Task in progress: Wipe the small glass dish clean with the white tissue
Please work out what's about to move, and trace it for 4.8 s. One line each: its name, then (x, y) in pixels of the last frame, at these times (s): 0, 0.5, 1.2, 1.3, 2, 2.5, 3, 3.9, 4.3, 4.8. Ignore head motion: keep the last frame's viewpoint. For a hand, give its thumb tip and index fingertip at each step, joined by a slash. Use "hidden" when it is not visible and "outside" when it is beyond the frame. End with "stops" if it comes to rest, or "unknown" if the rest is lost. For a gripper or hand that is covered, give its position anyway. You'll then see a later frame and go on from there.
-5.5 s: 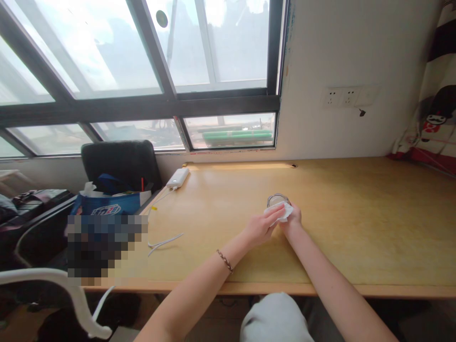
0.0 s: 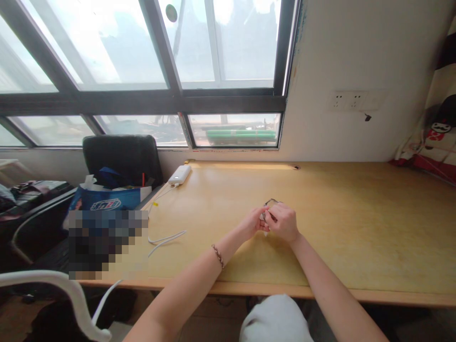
small glass dish: (270, 210) (264, 197) (312, 189) (321, 187) (335, 186) stops
white tissue: (263, 218) (259, 203) (260, 201) (260, 200) (261, 201) (261, 202) (264, 205) (266, 210) (273, 210) (268, 207)
left hand: (268, 208)/(273, 217) (263, 203)/(265, 202) (257, 200)/(260, 199) (257, 199)/(259, 198) (258, 201)/(262, 200) (257, 201)/(259, 199) (260, 201)/(262, 202) (264, 214)/(269, 208) (264, 206)/(263, 210) (259, 201)/(260, 201)
right hand: (268, 212)/(271, 221) (265, 211)/(264, 207) (310, 192)/(313, 193) (319, 190)/(322, 191) (303, 198)/(298, 201) unknown

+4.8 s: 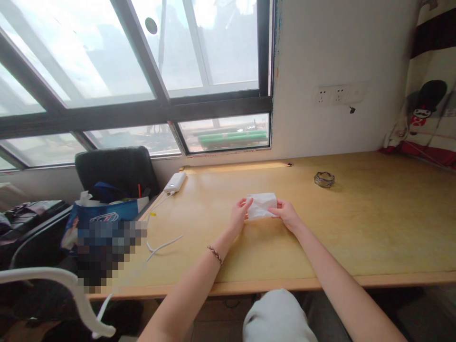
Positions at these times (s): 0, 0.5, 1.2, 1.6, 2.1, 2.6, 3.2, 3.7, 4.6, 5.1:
white tissue: (261, 206) (263, 204) (265, 217) (264, 212) (263, 208) (265, 205) stops
left hand: (252, 201)/(253, 201) (252, 201)/(256, 203) (253, 200)/(258, 201) (256, 205)/(255, 206) (244, 197)/(244, 199) (257, 207)/(259, 203) (248, 209)/(255, 207) (248, 209)/(255, 208) (249, 205)/(255, 204) (261, 207)/(259, 211)
right hand: (269, 210)/(267, 202) (272, 205)/(269, 201) (273, 208)/(271, 211) (274, 206)/(274, 209) (275, 202)/(271, 203) (277, 201)/(273, 200) (277, 203)/(277, 203) (276, 203)/(276, 204) (274, 205)/(276, 203) (272, 203)/(276, 194)

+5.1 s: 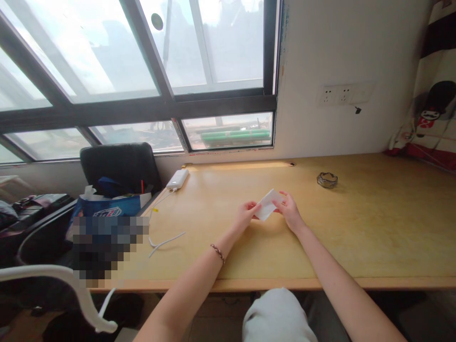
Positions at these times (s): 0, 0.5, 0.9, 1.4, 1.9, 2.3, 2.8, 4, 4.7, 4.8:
white tissue: (268, 204) (267, 204) (260, 198) (271, 202) (270, 202) (267, 219) (268, 213) (273, 206) (272, 200) (278, 203)
left hand: (263, 205)/(261, 210) (261, 204)/(260, 207) (254, 201)/(255, 202) (265, 208)/(263, 208) (261, 207)/(260, 208) (261, 210)/(261, 212) (263, 207)/(261, 209) (265, 216)/(268, 205) (260, 213)/(265, 203) (258, 212)/(263, 202)
right hand: (273, 202)/(278, 193) (277, 199)/(284, 193) (275, 202)/(264, 199) (275, 201)/(265, 196) (284, 194)/(279, 187) (269, 211)/(267, 205) (271, 207)/(269, 208) (283, 197)/(279, 200) (282, 200)/(285, 190) (285, 201)/(290, 191)

